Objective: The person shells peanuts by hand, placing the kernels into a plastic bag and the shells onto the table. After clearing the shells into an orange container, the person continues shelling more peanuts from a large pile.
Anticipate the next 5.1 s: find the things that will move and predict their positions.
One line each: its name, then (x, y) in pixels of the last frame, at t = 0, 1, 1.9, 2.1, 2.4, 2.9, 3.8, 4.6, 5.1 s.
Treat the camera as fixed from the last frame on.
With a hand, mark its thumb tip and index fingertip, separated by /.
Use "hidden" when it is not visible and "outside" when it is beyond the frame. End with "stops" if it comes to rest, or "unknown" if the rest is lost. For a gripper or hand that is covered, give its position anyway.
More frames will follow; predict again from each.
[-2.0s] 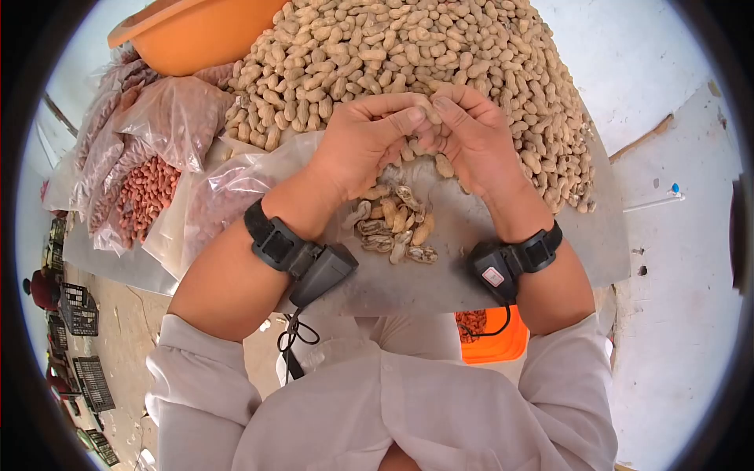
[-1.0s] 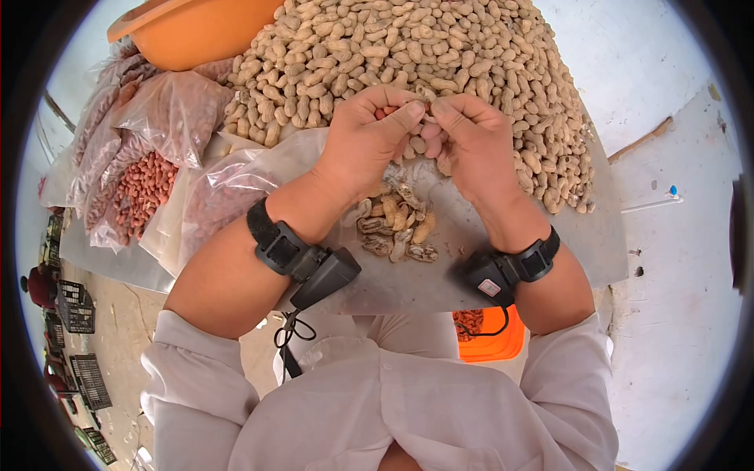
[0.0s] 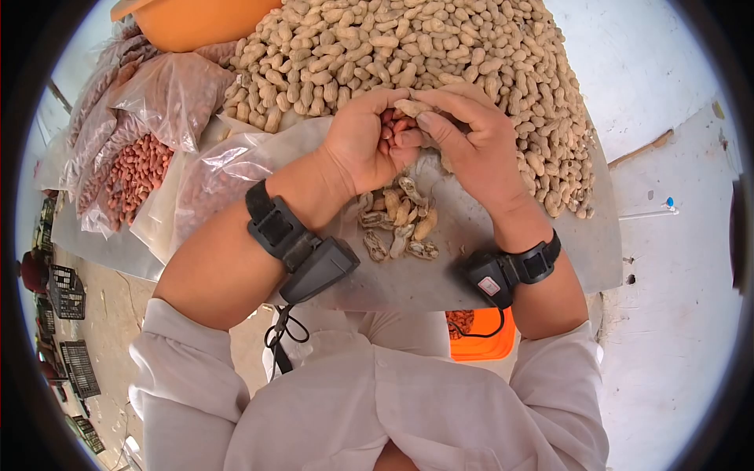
peanut pod: (411, 107) (436, 94) (427, 95) (428, 95) (427, 96) (425, 98) (408, 193) hidden hidden
handful of red peanut kernels: (392, 127) hidden hidden (399, 127) (396, 128) (399, 131) (376, 109) (388, 109) (396, 109)
left hand: (404, 93)/(403, 109) (411, 86)/(411, 100) (421, 102)/(417, 114) (420, 98)/(420, 110) (419, 103)/(415, 115) (422, 105)/(413, 116) (385, 76)/(403, 85) (429, 106)/(435, 98) (432, 112)/(435, 107)
right hand: (426, 116)/(423, 98) (460, 88)/(441, 85) (439, 110)/(435, 100) (442, 111)/(439, 98) (441, 111)/(438, 98) (437, 116)/(436, 98) (459, 171)/(462, 161) (460, 108)/(447, 95) (447, 120)/(444, 105)

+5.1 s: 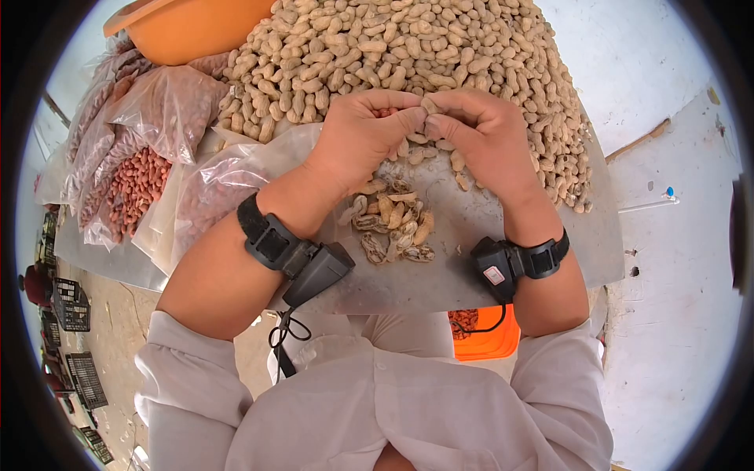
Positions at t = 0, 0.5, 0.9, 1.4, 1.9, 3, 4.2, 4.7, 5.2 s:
peanut pod: (428, 107) (423, 110) (425, 109) (428, 105) (433, 97) (422, 123) (439, 207) stops
handful of red peanut kernels: (384, 113) (388, 114) (382, 107) (379, 105) hidden (398, 144) (369, 120) (372, 128) (380, 121)
left hand: (420, 115)/(424, 109) (419, 114)/(420, 118) (413, 106)/(417, 110) (410, 98)/(417, 104) (402, 91)/(416, 100) (402, 106)/(410, 124) (378, 77)/(392, 85) (391, 89)/(399, 87) (422, 109)/(425, 101)
right hand: (436, 121)/(432, 107) (436, 119)/(431, 113) (439, 101)/(423, 101) (445, 98)/(432, 99) (436, 110)/(431, 93) (417, 140)/(408, 111) (441, 171)/(435, 158) (431, 141)/(426, 132) (441, 107)/(438, 95)

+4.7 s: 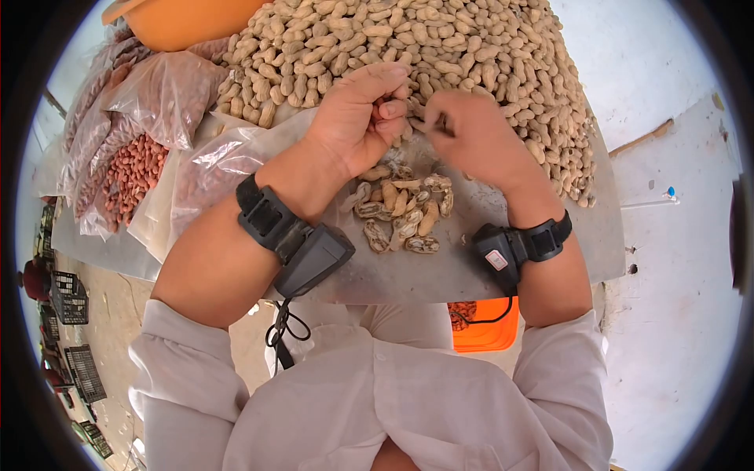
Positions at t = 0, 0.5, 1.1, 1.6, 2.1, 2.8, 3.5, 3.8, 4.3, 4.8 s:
peanut pod: hidden hidden hidden hidden hidden (453, 91) (438, 96) (437, 94) (435, 87) (435, 79)
handful of red peanut kernels: (377, 112) (386, 105) (398, 96) (385, 88) hidden hidden (406, 105) (407, 104) (400, 97) (389, 89)
left hand: (398, 72)/(406, 71) (430, 94)/(433, 86) (431, 96)/(432, 90) (416, 85)/(420, 83) (382, 55)/(393, 58) (413, 78)/(419, 77) (437, 117)/(433, 109) (440, 112)/(438, 107) (438, 96)/(437, 92) (427, 85)/(432, 84)
right hand: (437, 128)/(432, 118) (449, 92)/(446, 80) (439, 104)/(439, 95) (453, 81)/(442, 76) (440, 136)/(436, 136) (454, 101)/(448, 86) (443, 92)/(435, 94) (445, 90)/(436, 87) (446, 87)/(436, 79) (456, 81)/(440, 72)

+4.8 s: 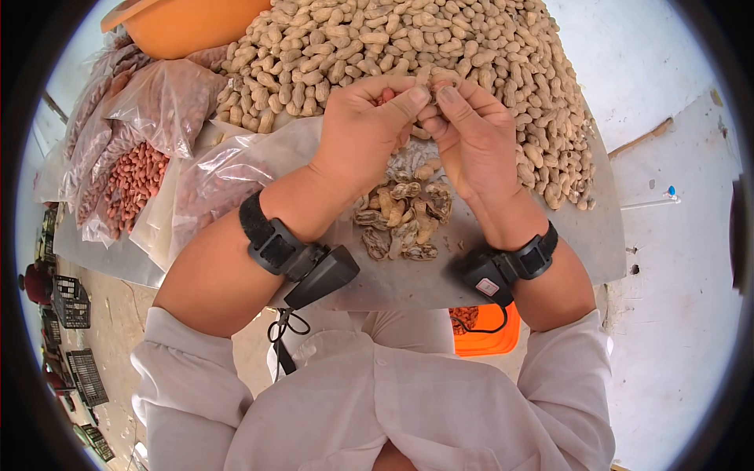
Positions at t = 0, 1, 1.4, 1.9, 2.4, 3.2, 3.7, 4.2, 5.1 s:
peanut pod: (430, 87) (430, 87) (439, 86) (442, 91) (441, 93) (446, 90) (435, 86) (431, 95) (431, 97)
left hand: (422, 93)/(427, 92) (414, 89)/(424, 86) (420, 95)/(431, 90) (421, 90)/(430, 93) (413, 84)/(425, 95) (426, 100)/(432, 103) (418, 91)/(425, 104) stops
right hand: (451, 89)/(435, 80) (452, 91)/(434, 78) (436, 93)/(429, 94) (424, 103)/(432, 112) (423, 107)/(431, 113) (444, 97)/(440, 96) (447, 94)/(446, 77) (449, 106)/(448, 93) (450, 113)/(455, 106)

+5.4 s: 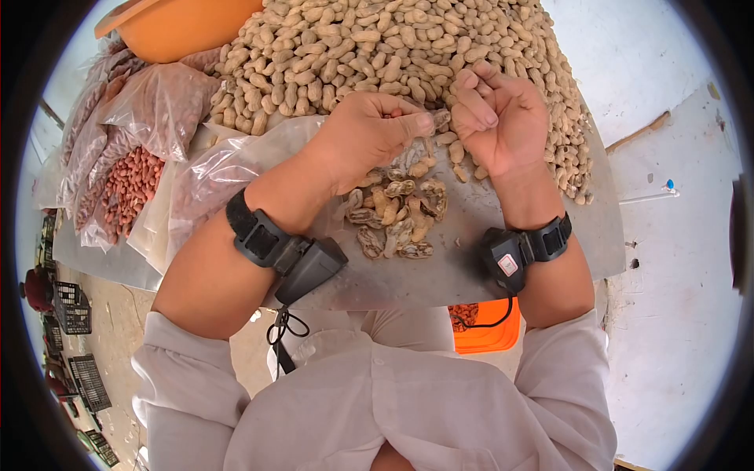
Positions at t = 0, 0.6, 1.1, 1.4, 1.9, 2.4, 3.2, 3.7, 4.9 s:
handful of red peanut kernels: (390, 115) (398, 121) (414, 126) hidden hidden hidden hidden hidden (331, 214)
clear plastic bag of kernels: (216, 183) (216, 183) (216, 183) (216, 183) (216, 183) (216, 183) (216, 183) (255, 237) (267, 247)
left hand: (428, 119)/(425, 131) (435, 136)/(436, 126) (431, 128)/(436, 110) (405, 86)/(420, 86) (411, 91)/(423, 95) (384, 49)/(406, 60) (385, 18)/(396, 33) (429, 239)/(429, 236) (315, 214)/(303, 197)
right hand: (502, 74)/(482, 63) (486, 83)/(464, 73) (451, 102)/(440, 76) (428, 105)/(422, 83) (428, 100)/(419, 83) (450, 113)/(439, 104) (379, 181)/(365, 167) (323, 190)/(298, 185) (379, 237)/(381, 218)

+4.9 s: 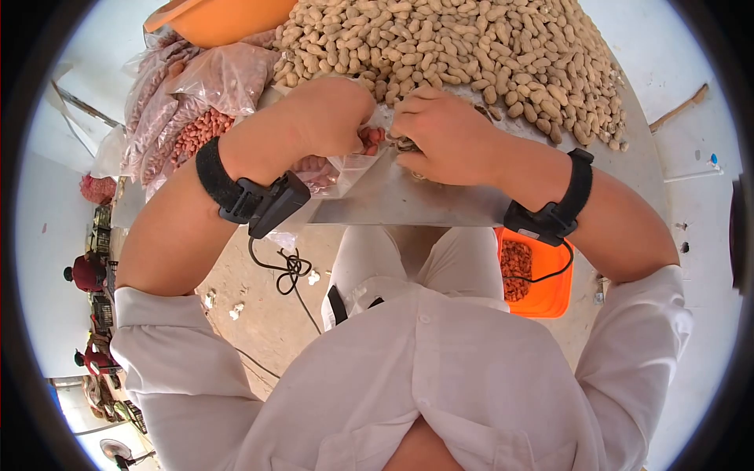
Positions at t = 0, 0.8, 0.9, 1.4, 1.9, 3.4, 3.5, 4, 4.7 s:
handful of red peanut kernels: (370, 139) (355, 124) (339, 108) hidden hidden hidden hidden hidden hidden
clear plastic bag of kernels: (316, 168) (302, 165) (287, 155) (282, 147) (297, 157) (297, 141) stops
heap of empty peanut shells: (433, 142) (433, 142) (433, 142) (433, 142) (471, 129) (451, 153) (451, 153) (465, 157) (539, 183)
small bunch of peanut shells: hidden hidden hidden hidden hidden hidden hidden (423, 180) (483, 206)
left hand: (356, 138)/(346, 126) (319, 157)/(323, 146) (292, 141)/(301, 129) (282, 114)/(282, 103) (340, 125)/(346, 113) (419, 179)/(430, 169) (418, 181)/(429, 168) (407, 180)/(414, 165) (474, 210)/(479, 202)
right hand: (411, 154)/(412, 139) (373, 99)/(371, 99) (353, 81)/(354, 76) (341, 63)/(340, 58) (418, 178)/(395, 139) (438, 183)/(421, 136) (440, 179)/(427, 138) (454, 171)/(455, 152) (532, 194)/(535, 177)

